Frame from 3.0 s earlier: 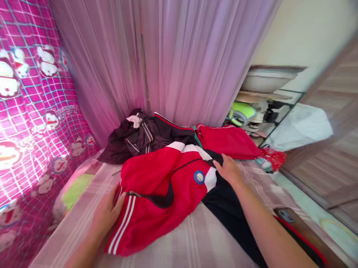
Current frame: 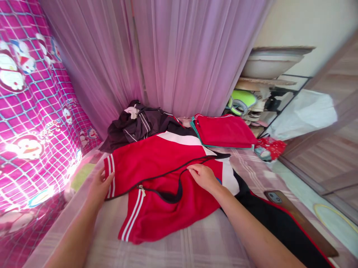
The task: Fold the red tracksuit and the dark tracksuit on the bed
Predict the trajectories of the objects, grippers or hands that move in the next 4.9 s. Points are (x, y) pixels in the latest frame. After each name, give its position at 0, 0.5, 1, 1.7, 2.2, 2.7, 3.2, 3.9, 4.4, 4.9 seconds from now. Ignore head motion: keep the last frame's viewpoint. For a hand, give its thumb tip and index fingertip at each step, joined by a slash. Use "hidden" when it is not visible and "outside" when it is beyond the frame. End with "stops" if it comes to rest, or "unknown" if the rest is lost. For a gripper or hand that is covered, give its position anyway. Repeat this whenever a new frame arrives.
red, white and navy tracksuit jacket: (171, 183) (173, 175) (178, 178) (180, 186) (181, 184) (180, 186) (179, 185) (182, 184) (182, 187) (182, 189)
left hand: (114, 170)/(110, 163) (116, 184)/(119, 179) (147, 192)/(148, 190) (161, 238)/(166, 234) (165, 253)/(171, 246) (131, 213)/(129, 212) (144, 209)/(139, 215) (153, 228)/(151, 230) (155, 245)/(147, 219) (155, 240)/(154, 213)
right hand: (191, 168)/(185, 169) (160, 199)/(156, 195) (192, 198)/(186, 192) (186, 220)/(179, 216) (161, 222)/(166, 216) (167, 227)/(167, 221) (155, 242)/(163, 224) (162, 235)/(162, 223) (158, 237)/(159, 235) (163, 235)/(159, 233)

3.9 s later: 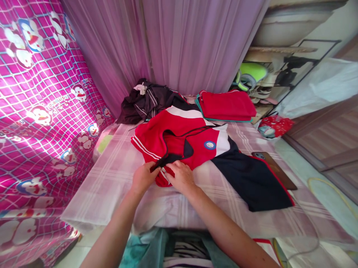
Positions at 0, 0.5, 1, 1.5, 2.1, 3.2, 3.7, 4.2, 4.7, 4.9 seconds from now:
red, white and navy tracksuit jacket: (181, 143) (181, 143) (181, 143) (182, 144) (181, 144) (188, 131) stops
left hand: (160, 168)/(158, 170) (161, 172)/(156, 162) (161, 170)/(160, 159) (162, 169)/(163, 167) (150, 162)/(150, 164) (176, 156)/(175, 159) (183, 158)/(180, 164) (172, 155)/(171, 157) (172, 152)/(174, 154) (173, 148)/(175, 150)
right hand: (166, 172)/(166, 167) (163, 172)/(164, 172) (167, 170)/(164, 169) (169, 169)/(166, 171) (202, 158)/(205, 154) (188, 155)/(185, 158) (184, 161)/(184, 164) (189, 161)/(189, 166) (193, 158)/(192, 164) (195, 159)/(192, 164)

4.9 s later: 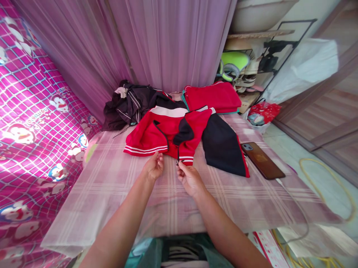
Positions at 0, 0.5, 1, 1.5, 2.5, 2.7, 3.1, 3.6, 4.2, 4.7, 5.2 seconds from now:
red, white and navy tracksuit jacket: (174, 132) (173, 132) (173, 135) (170, 135) (169, 136) (169, 136) stops
left hand: (160, 151)/(161, 153) (162, 148)/(161, 152) (168, 168)/(163, 172) (168, 167)/(167, 172) (167, 166)/(168, 175) (167, 168)/(165, 178) (163, 167)/(162, 177) (158, 166)/(158, 173) (156, 169)/(155, 174) stops
right hand: (178, 161)/(178, 166) (177, 163)/(177, 168) (170, 170)/(170, 175) (168, 170)/(170, 173) (167, 169)/(168, 174) (166, 169)/(168, 175) (162, 172)/(161, 176) (163, 171)/(161, 166) (159, 170)/(158, 169) (160, 169)/(160, 170) (162, 168)/(161, 169)

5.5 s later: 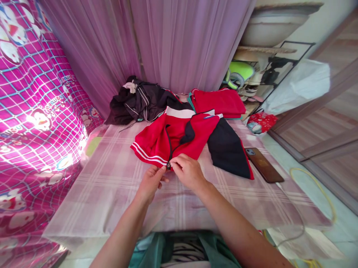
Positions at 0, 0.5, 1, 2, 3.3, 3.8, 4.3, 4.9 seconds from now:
left hand: (169, 165)/(167, 167) (165, 164)/(162, 169) (166, 164)/(165, 170) (166, 169)/(164, 172) (153, 166)/(153, 170) (152, 168)/(152, 174) stops
right hand: (172, 162)/(169, 164) (170, 164)/(168, 163) (169, 167)/(167, 166) (169, 169)/(163, 166) (157, 154)/(158, 158) (160, 157)/(159, 157) (159, 174)/(151, 168) (156, 171)/(155, 171)

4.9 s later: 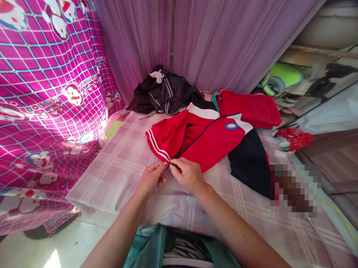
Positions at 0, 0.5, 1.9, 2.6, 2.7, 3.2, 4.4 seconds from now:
left hand: (170, 163)/(169, 169) (169, 162)/(169, 169) (170, 160)/(169, 166) (175, 165)/(174, 168) (176, 166)/(174, 169) (175, 165)/(172, 168) (181, 159)/(176, 166)
right hand: (172, 166)/(170, 166) (174, 161)/(173, 164) (174, 166)/(174, 165) (176, 169)/(174, 164) (176, 169)/(175, 165) (178, 166)/(175, 163) (181, 151)/(181, 154)

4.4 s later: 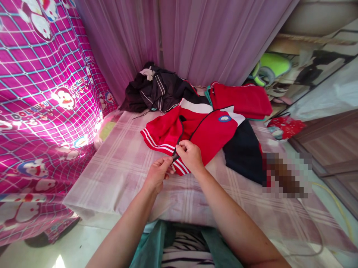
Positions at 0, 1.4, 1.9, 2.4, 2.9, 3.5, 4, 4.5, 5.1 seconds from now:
left hand: (175, 155)/(171, 163) (174, 156)/(172, 162) (179, 167)/(176, 169) (177, 165)/(173, 169) (180, 163)/(172, 168) (180, 168)/(173, 172) (181, 169)/(173, 173) (169, 167)/(167, 166) (175, 163)/(170, 166)
right hand: (175, 147)/(175, 151) (182, 157)/(181, 161) (181, 157)/(181, 159) (185, 161)/(184, 163) (190, 162)/(185, 156) (185, 165)/(181, 164) (184, 168)/(182, 168) (184, 169)/(182, 171) (179, 172)/(177, 174)

